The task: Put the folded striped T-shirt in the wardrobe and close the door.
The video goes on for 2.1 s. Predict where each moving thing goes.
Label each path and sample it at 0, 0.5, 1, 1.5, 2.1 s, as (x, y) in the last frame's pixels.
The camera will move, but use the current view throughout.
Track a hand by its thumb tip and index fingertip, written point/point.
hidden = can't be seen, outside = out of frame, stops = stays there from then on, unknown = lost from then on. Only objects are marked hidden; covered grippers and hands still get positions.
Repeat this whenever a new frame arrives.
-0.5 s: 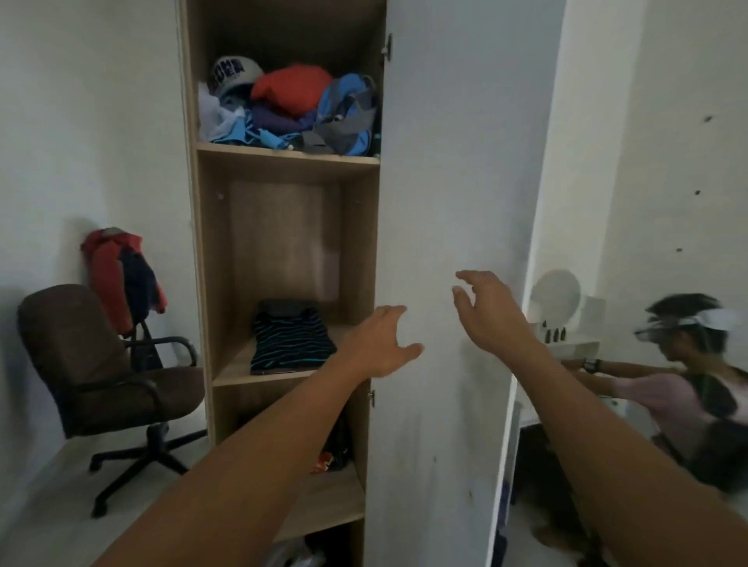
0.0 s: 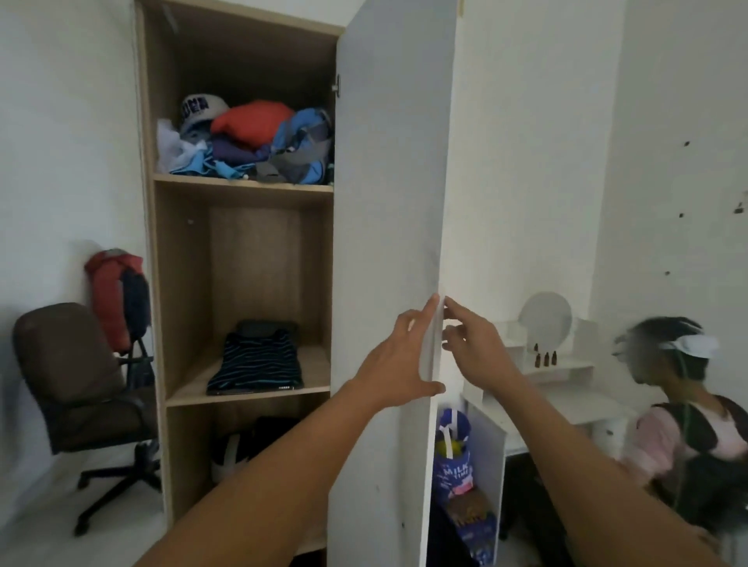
white wardrobe door: (387, 292) (338, 302) (264, 272) (253, 273) (256, 283)
left hand: (452, 385)/(435, 293) (338, 387)/(319, 292) (195, 374)/(168, 285) (167, 359)/(148, 293) (171, 360)/(158, 296)
right hand: (450, 327)/(430, 299) (319, 348)/(323, 297) (228, 375)/(235, 301) (195, 373)/(215, 309) (206, 376)/(218, 315)

